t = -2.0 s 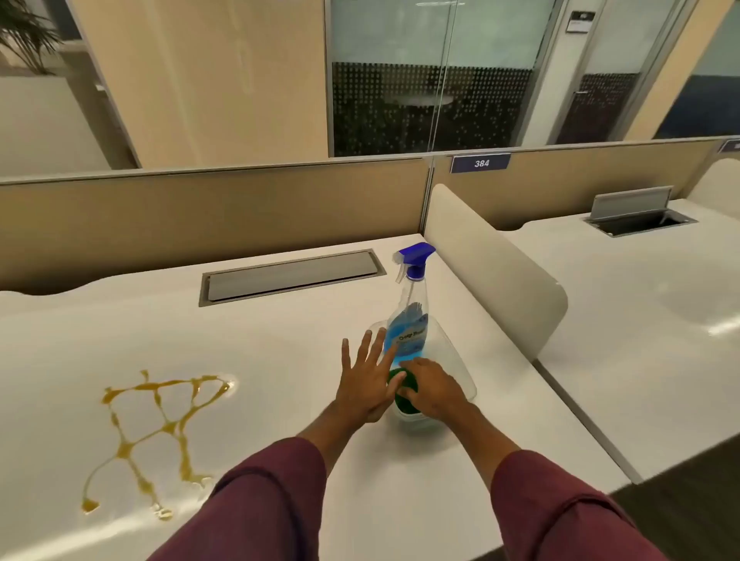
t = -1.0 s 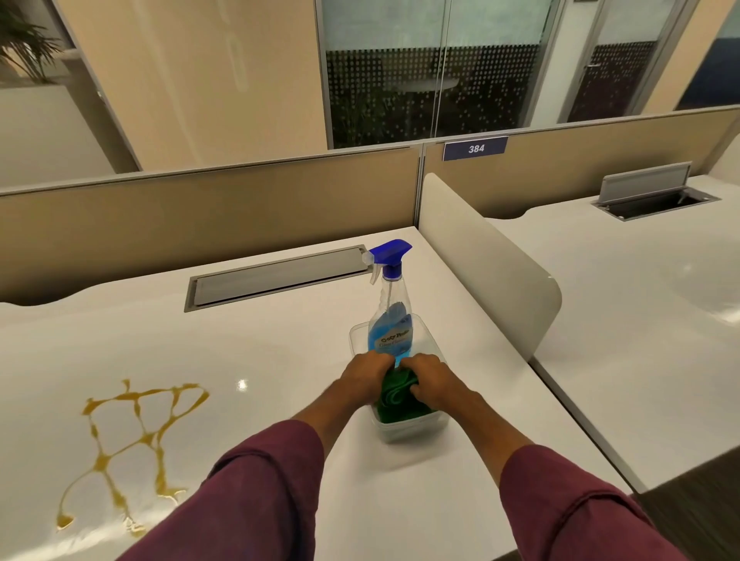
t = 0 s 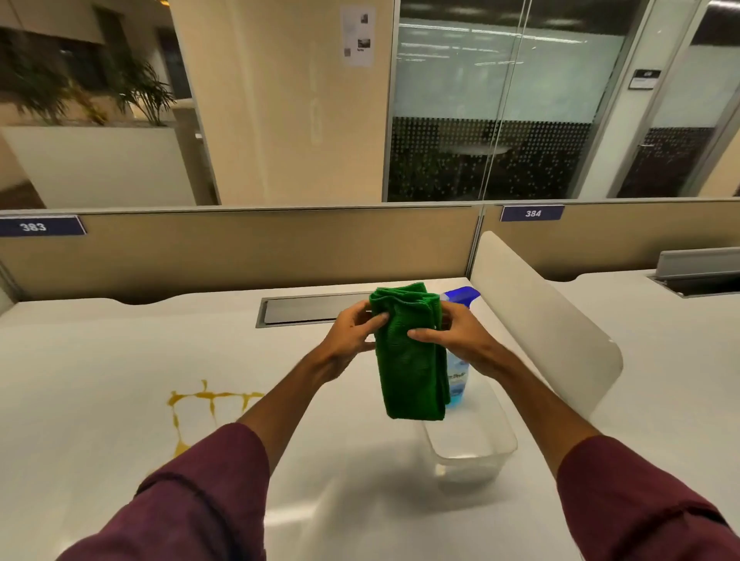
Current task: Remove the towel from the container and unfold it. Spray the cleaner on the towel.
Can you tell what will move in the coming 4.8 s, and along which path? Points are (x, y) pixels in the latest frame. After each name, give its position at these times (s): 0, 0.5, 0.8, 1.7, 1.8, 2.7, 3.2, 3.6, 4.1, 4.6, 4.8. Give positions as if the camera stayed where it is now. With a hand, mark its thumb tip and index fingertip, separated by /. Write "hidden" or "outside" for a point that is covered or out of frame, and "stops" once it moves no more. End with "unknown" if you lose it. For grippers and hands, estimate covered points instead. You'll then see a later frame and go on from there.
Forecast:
green towel: (410, 353) (312, 343) (295, 347) (289, 344) (292, 344) (283, 342) (243, 332) (260, 327) (243, 315) (253, 341) (251, 345)
left hand: (387, 315)/(393, 309) (310, 309)/(325, 309) (277, 308)/(301, 307) (259, 323)/(271, 312) (251, 325)/(265, 313) (228, 322)/(244, 309) (217, 348)/(222, 352) (207, 270)/(205, 324) (253, 342)/(229, 367) (191, 275)/(223, 305) (190, 272)/(227, 308)
right hand: (408, 331)/(408, 309) (303, 334)/(316, 316) (287, 321)/(303, 313) (313, 301)/(304, 301) (323, 299)/(318, 293) (305, 301)/(306, 293) (241, 270)/(244, 256) (265, 282)/(276, 270) (223, 267)/(222, 250) (247, 280)/(264, 264) (259, 280)/(284, 270)

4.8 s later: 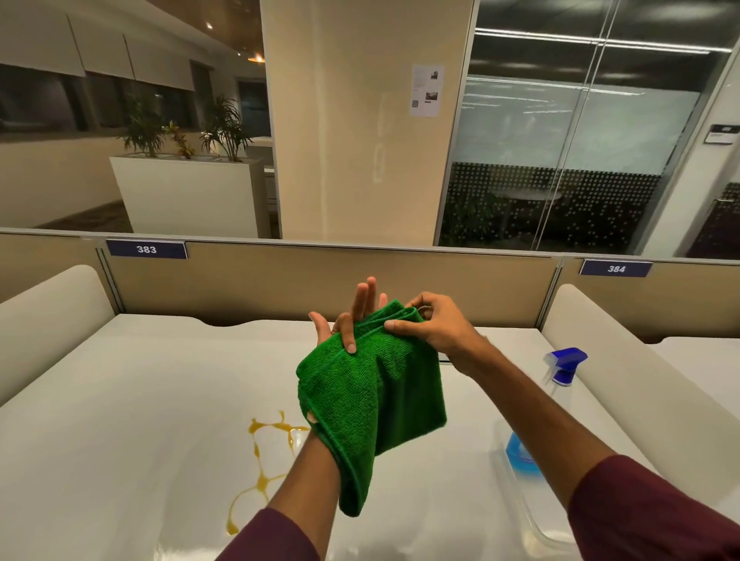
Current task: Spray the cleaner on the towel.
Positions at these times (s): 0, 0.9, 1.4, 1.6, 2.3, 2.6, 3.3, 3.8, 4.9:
green towel: (370, 391) (391, 380) (385, 367) (375, 362) (333, 338) (313, 341) (301, 342) (297, 334) (296, 373)
spray bottle of blue cleaner: (543, 414) (543, 414) (560, 432) (559, 436) (486, 420) (422, 433) (436, 422) (419, 456) (460, 411)
left hand: (316, 312)/(352, 351) (348, 296)/(393, 330) (342, 277)/(394, 310) (325, 278)/(373, 307) (279, 258)/(322, 282) (268, 260)/(311, 283) (248, 258)/(286, 282) (241, 259)/(282, 276) (247, 288)/(289, 315)
right hand: (384, 327)/(401, 317) (572, 360)/(601, 354) (546, 391)/(555, 376) (543, 387)/(550, 375) (434, 366)/(429, 361) (351, 369)/(376, 381) (385, 351)/(395, 364) (359, 407)/(373, 415) (438, 353)/(442, 347)

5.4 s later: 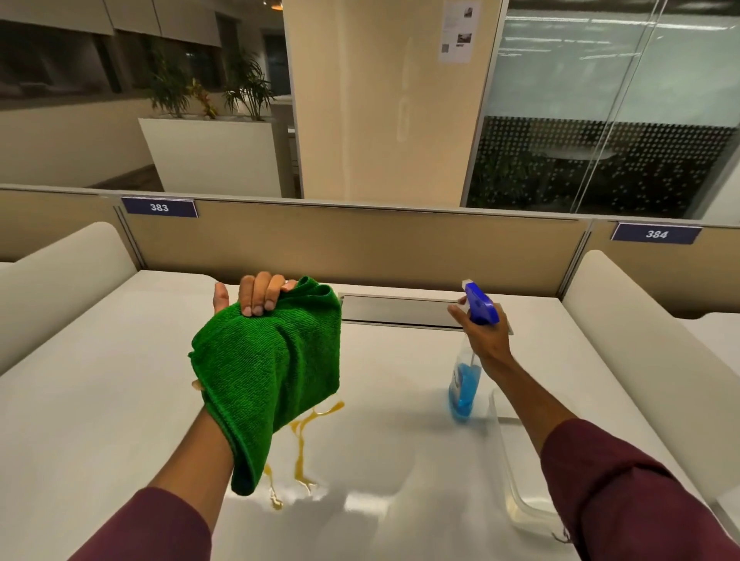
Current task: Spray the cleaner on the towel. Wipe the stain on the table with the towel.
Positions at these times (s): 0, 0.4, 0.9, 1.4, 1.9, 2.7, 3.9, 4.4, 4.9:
green towel: (268, 365) (268, 368) (261, 367) (211, 400) (232, 402) (310, 344) (298, 388) (291, 401) (268, 452)
left hand: (232, 280)/(258, 309) (235, 283)/(257, 312) (235, 281)/(245, 310) (146, 319)/(167, 347) (197, 365)/(226, 322) (271, 355)/(276, 346) (204, 390)/(207, 367) (203, 390)/(206, 367) (197, 391)/(207, 370)
right hand: (452, 307)/(467, 299) (454, 313)/(467, 305) (402, 346)/(418, 339) (273, 362)/(269, 349) (260, 358)/(257, 361) (347, 356)/(340, 348) (261, 377)/(283, 356) (260, 393)/(276, 367) (237, 444)/(252, 412)

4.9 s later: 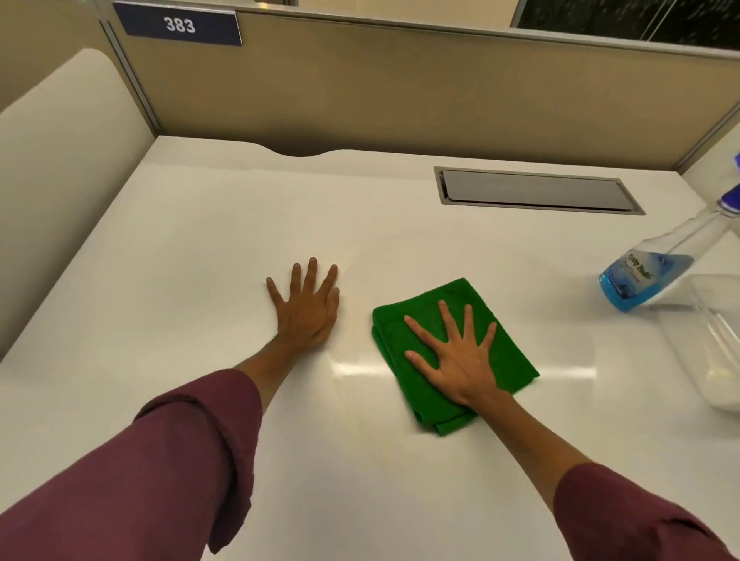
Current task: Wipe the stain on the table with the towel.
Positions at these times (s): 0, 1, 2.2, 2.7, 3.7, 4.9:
green towel: (451, 354) (467, 358) (442, 274) (443, 342) (536, 325) (474, 305)
left hand: (333, 291)/(331, 266) (335, 309)/(332, 282) (333, 307)/(330, 276) (330, 307)/(326, 279) (339, 309)/(327, 280) (426, 369)/(430, 347)
right hand: (410, 348)/(413, 312) (422, 355)/(434, 317) (393, 264)/(409, 239) (397, 339)/(407, 299) (488, 304)/(513, 279) (528, 352)/(499, 324)

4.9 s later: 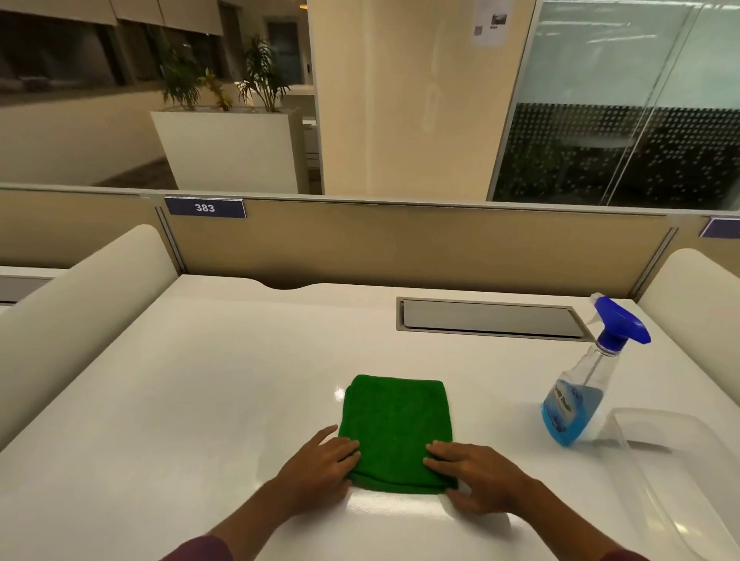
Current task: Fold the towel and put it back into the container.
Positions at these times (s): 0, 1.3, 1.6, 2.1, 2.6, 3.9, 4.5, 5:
green towel: (397, 433) (403, 414) (393, 405) (389, 427) (417, 446) (504, 379) (530, 404) (524, 400)
left hand: (344, 501)/(353, 476) (365, 379)/(372, 378) (357, 399)/(360, 385) (348, 423)/(352, 407) (364, 437)/(369, 439) (434, 354)/(434, 345) (492, 435)/(467, 362) (514, 379)/(502, 348)
right hand: (446, 488)/(423, 455) (443, 393)/(423, 378) (437, 384)/(423, 367) (432, 418)/(424, 378) (471, 440)/(457, 391) (547, 349)/(543, 354) (502, 349)/(492, 329) (556, 361)/(514, 334)

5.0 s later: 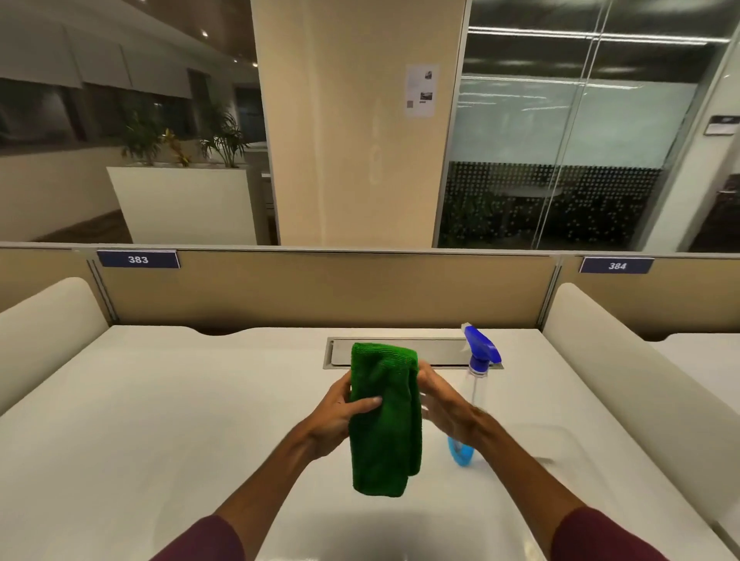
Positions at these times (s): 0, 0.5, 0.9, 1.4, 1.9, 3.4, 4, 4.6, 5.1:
green towel: (385, 418) (410, 442) (446, 451) (541, 473) (578, 511) (579, 527) stops
spray bottle of blue cleaner: (472, 399) (472, 399) (472, 399) (472, 399) (472, 399) (472, 399) (472, 399) (545, 376) (564, 416)
left hand: (385, 401)/(383, 375) (393, 452)/(403, 400) (419, 423)/(434, 428) (518, 458)/(514, 442) (562, 484)/(541, 468) (534, 481)/(506, 441) (533, 485)/(507, 440) (526, 483)/(504, 438) (526, 478)/(506, 436)
right hand: (405, 381)/(394, 363) (423, 452)/(420, 414) (468, 436)/(455, 432) (555, 455)/(552, 440) (594, 501)/(577, 474) (507, 405)/(512, 388) (467, 393)/(474, 377) (548, 364)/(541, 348) (566, 404)/(555, 380)

